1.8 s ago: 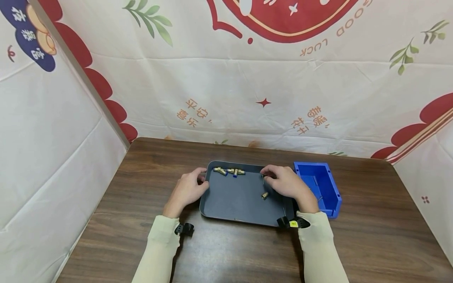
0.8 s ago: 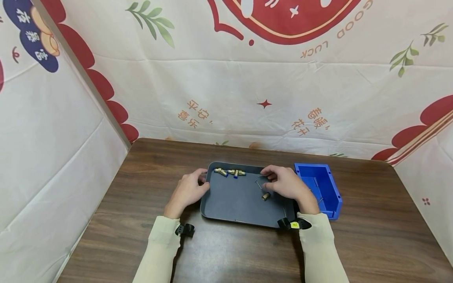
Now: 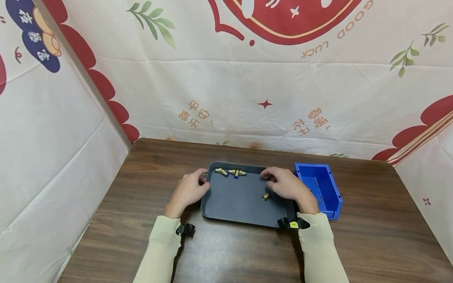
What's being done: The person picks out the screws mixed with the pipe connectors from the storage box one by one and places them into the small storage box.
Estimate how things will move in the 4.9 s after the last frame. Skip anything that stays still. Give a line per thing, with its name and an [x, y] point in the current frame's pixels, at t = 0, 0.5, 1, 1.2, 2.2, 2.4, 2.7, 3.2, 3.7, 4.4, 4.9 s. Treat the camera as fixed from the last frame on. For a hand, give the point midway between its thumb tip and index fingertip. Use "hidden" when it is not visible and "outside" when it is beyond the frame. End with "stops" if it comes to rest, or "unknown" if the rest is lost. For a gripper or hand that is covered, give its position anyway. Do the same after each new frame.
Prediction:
thin metal screw: [263, 179] [260, 182] [258, 184] [259, 185] [258, 186] [257, 187] [257, 188] [257, 187] [252, 186] stops
right hand: [271, 179] [268, 179] [264, 179] [267, 178] [268, 183] [267, 184] [267, 183] [266, 180] [262, 186] stops

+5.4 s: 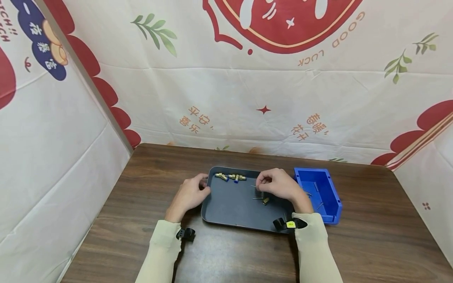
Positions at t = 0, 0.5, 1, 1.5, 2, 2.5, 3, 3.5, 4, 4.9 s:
thin metal screw: [254, 186] [266, 180] [287, 175] [304, 174] [312, 176] hidden hidden hidden hidden hidden
right hand: [264, 187] [278, 182] [297, 177] [313, 175] [323, 177] [320, 175] [305, 172] [288, 173] [274, 176] [264, 193]

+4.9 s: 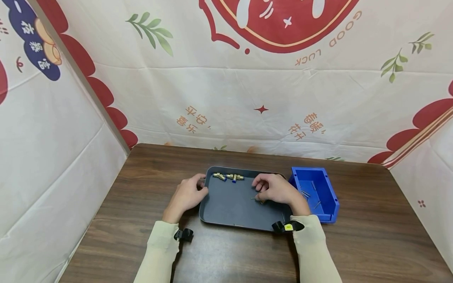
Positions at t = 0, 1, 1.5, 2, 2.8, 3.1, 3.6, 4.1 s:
thin metal screw: hidden [254, 198] [254, 195] [254, 196] [257, 210] [257, 210] [257, 210] [265, 209]
right hand: [262, 192] [262, 192] [263, 192] [264, 192] [266, 191] [264, 195] [271, 194] [270, 201]

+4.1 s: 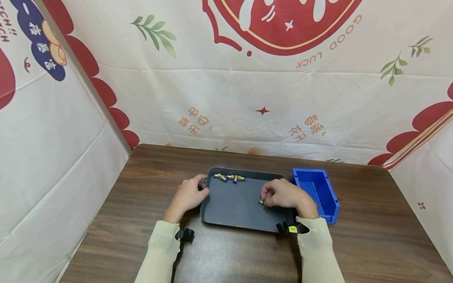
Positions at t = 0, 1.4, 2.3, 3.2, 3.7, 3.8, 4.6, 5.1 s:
thin metal screw: [266, 208] [258, 196] [281, 182] [312, 180] hidden hidden hidden hidden
right hand: [271, 202] [265, 195] [289, 183] [322, 179] [323, 179] [323, 179] [310, 175] [282, 180]

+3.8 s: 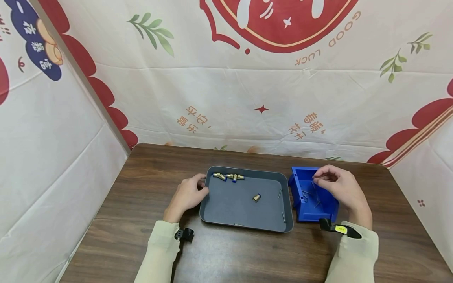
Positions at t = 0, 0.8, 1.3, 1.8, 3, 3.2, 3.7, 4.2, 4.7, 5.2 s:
right hand: [323, 177] [309, 173] [281, 178] [269, 184] [268, 193] stops

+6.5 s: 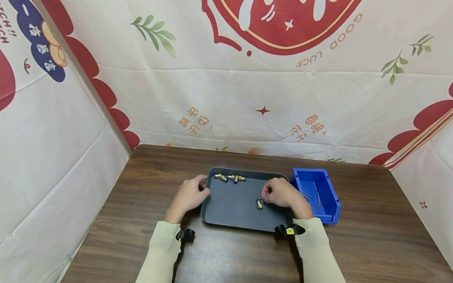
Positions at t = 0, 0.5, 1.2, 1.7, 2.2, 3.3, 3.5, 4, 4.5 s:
thin metal screw: [263, 199] [259, 195] [270, 189] [293, 182] [316, 183] hidden hidden hidden hidden
right hand: [271, 198] [270, 194] [280, 187] [305, 180] [327, 180] [323, 171] [318, 170] [281, 183] [265, 197]

